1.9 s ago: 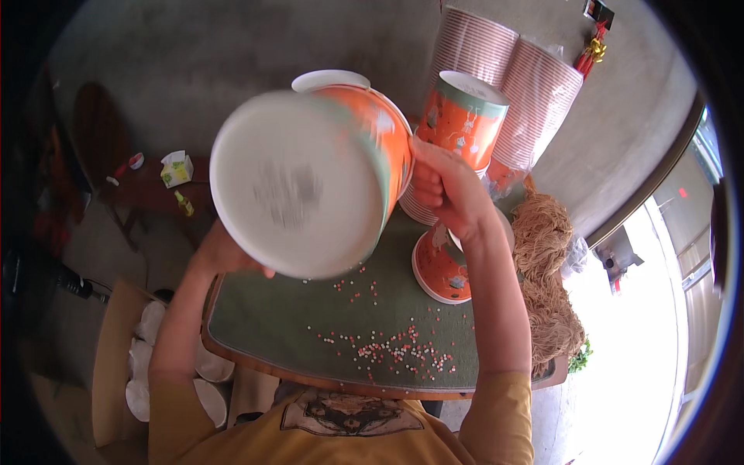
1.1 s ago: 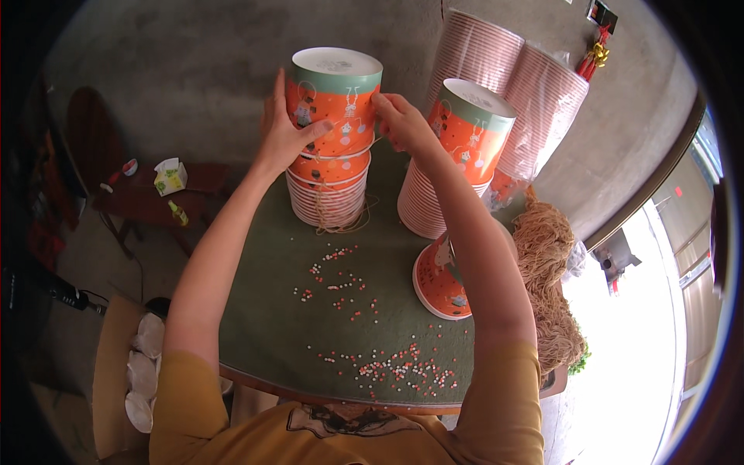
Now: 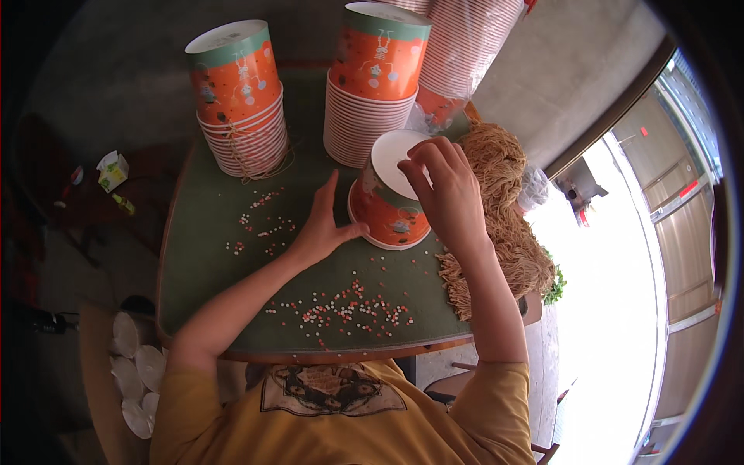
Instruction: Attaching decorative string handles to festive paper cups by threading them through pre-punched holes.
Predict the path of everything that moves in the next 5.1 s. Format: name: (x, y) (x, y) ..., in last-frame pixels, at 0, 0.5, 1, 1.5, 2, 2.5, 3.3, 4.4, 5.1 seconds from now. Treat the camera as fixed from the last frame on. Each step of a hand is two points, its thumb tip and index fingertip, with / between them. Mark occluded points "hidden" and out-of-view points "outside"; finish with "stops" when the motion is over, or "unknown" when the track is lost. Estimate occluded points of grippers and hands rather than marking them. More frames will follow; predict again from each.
orange patterned paper cup: (393, 192) (410, 182) (465, 155) (477, 143) (482, 171) stops
orange patterned paper cup: hidden hidden (395, 189) (329, 174) (327, 163) stops
orange paper cup with punched holes: hidden hidden (369, 205) (282, 112) (153, 213) (240, 241) (237, 248) (233, 252) (242, 247)
left hand: (365, 226)/(335, 172) (355, 201)/(361, 201) (353, 177)/(357, 180) (297, 153)/(308, 140) (146, 242)/(141, 222) (259, 283)/(264, 270) (268, 295)/(269, 273) (269, 366)/(265, 342) (264, 288)/(254, 268)
right hand: (402, 170)/(417, 162) (429, 177)/(436, 171) (522, 151)/(519, 152) (508, 174)/(499, 167) (464, 273)/(466, 267) (431, 272)/(433, 263) (448, 262)/(450, 254) (266, 346)/(270, 325) (297, 311)/(300, 308)

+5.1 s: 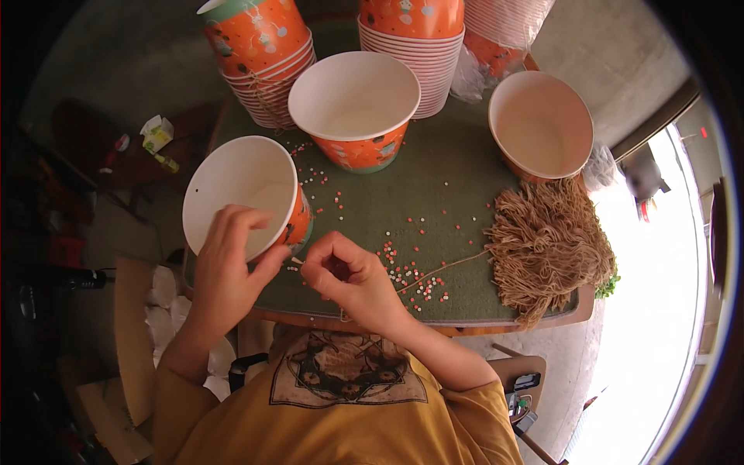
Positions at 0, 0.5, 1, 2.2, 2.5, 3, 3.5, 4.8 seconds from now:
orange paper cup with punched holes: (246, 200) (238, 198) (230, 181) (229, 182) (231, 184) (248, 180) (247, 185) (254, 183)
piece of jute twine: (407, 287) (403, 288) (400, 279) (397, 281) (398, 281) (409, 271) (410, 249) (325, 186)
left hand: (274, 245)/(262, 222) (226, 220)/(236, 202) (237, 231)/(253, 208) (253, 233)/(269, 200) (259, 231)/(276, 206) (268, 200)/(265, 195) (301, 201)/(309, 184) (306, 195)/(316, 199)
right hand: (308, 273)/(312, 270) (290, 238)/(297, 235) (287, 239)/(294, 233) (279, 222)/(285, 214) (281, 222)/(288, 215) (308, 208)/(312, 199) (305, 192)/(306, 191) (314, 220)/(316, 213)

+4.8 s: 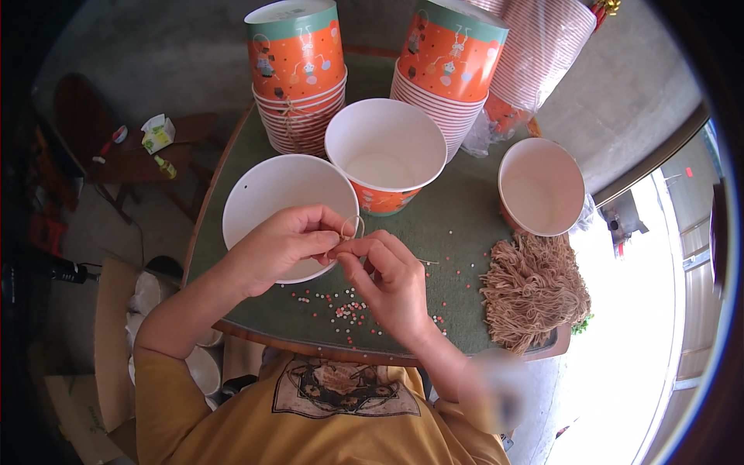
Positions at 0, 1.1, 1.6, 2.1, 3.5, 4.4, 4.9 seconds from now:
piece of jute twine: (358, 229) (409, 260) (367, 245) (431, 263) (411, 259) (372, 286) (374, 310)
left hand: (340, 235)/(347, 239) (327, 246)/(326, 239) (337, 247)/(333, 234) (339, 244)/(333, 225) (333, 251)/(335, 237) (307, 261)/(315, 250) (311, 302)/(315, 296)
right hand: (344, 259)/(347, 252) (341, 255)/(351, 252) (346, 249)/(355, 250) (352, 250)/(355, 240) (350, 257)/(354, 254) (313, 286)/(312, 292) (316, 331)/(310, 333)

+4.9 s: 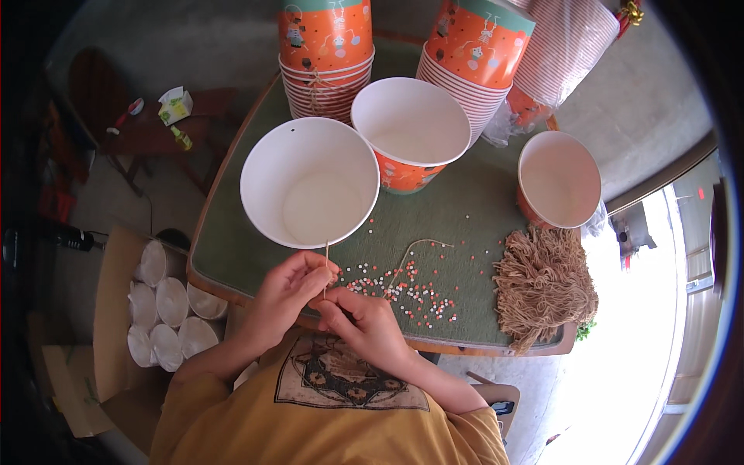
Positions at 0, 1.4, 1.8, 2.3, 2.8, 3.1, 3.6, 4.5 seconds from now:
orange paper cup with punched holes: (310, 183) (302, 171) (276, 197) (264, 199) stops
piece of jute twine: (387, 287) (371, 248) (324, 192) (318, 202) (319, 206) (314, 206) (310, 207) (308, 203)
left hand: (323, 273)/(327, 269) (342, 238)/(327, 201) (216, 189)/(212, 191) (356, 294)/(344, 290) (308, 283)/(300, 280) (284, 263)/(279, 248) unknown
right hand: (326, 305)/(319, 307) (468, 268)/(446, 260) (426, 199)/(412, 197) (384, 227)/(368, 218) (333, 286)/(336, 278) (331, 256)/(339, 258) (321, 256)/(331, 252) (315, 246)/(321, 243)

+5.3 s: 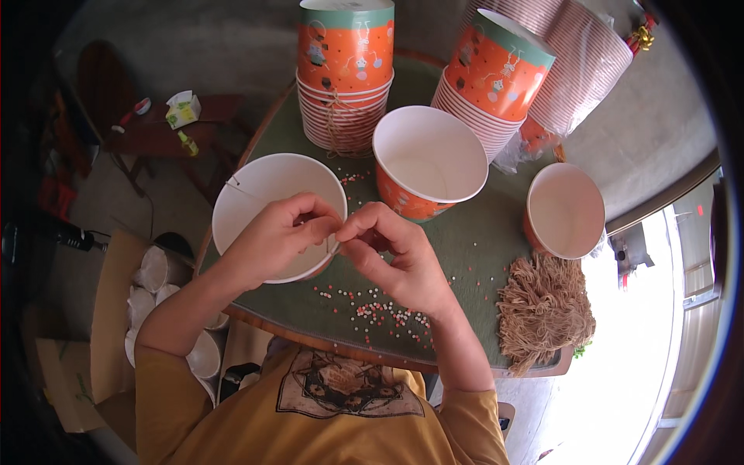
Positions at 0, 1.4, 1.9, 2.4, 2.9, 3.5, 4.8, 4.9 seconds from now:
piece of jute twine: (329, 242) (348, 224) (331, 213) (342, 236) (343, 239) (338, 241) (332, 254) (332, 254)
left hand: (332, 225)/(335, 229) (337, 236)/(339, 236) (340, 235)/(340, 247) (339, 232)/(334, 247) (335, 237)/(340, 241) (330, 249)/(334, 240) (320, 255)/(323, 244) (320, 255)/(324, 244)
right hand: (352, 248)/(344, 238) (355, 215)/(348, 209) (367, 232)/(369, 222) (351, 255)/(357, 251) (337, 266)/(341, 257) (351, 256)/(357, 244) (332, 266)/(342, 260) (331, 265)/(340, 260)

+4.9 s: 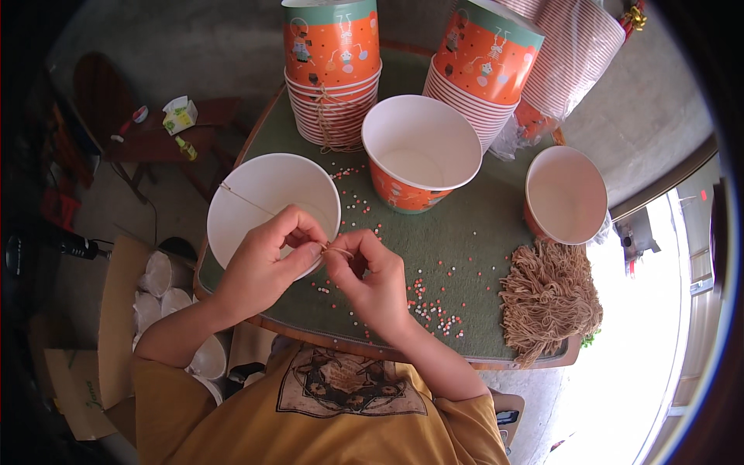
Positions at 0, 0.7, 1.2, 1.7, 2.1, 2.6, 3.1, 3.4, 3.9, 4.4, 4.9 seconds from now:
orange paper cup with punched holes: (274, 216) (274, 216) (274, 216) (274, 216) (274, 216) (274, 216) (274, 216) (274, 216) (272, 213) (273, 212) (287, 199)
piece of jute twine: (325, 248) (325, 247) (324, 250) (321, 250) (324, 243) (327, 238) (334, 252) (334, 257) (335, 263) (316, 254) (298, 252)
left hand: (314, 249)/(316, 238) (315, 254)/(317, 240) (311, 251)/(312, 245) (309, 248)/(310, 242) (315, 252)/(318, 230) (322, 254)/(325, 222) (321, 254)/(326, 245) (324, 253)/(327, 245) (311, 256)/(320, 247) (309, 307)/(298, 283) (301, 266)/(302, 269)
right hand: (326, 259)/(335, 254) (329, 254)/(333, 253) (325, 259)/(335, 254) (322, 262)/(332, 256) (328, 250)/(336, 249) (338, 252)/(339, 243) (344, 256)/(345, 253) (345, 263)/(343, 263) (350, 279)/(352, 274) (336, 305)/(333, 298) (324, 320)/(312, 310)

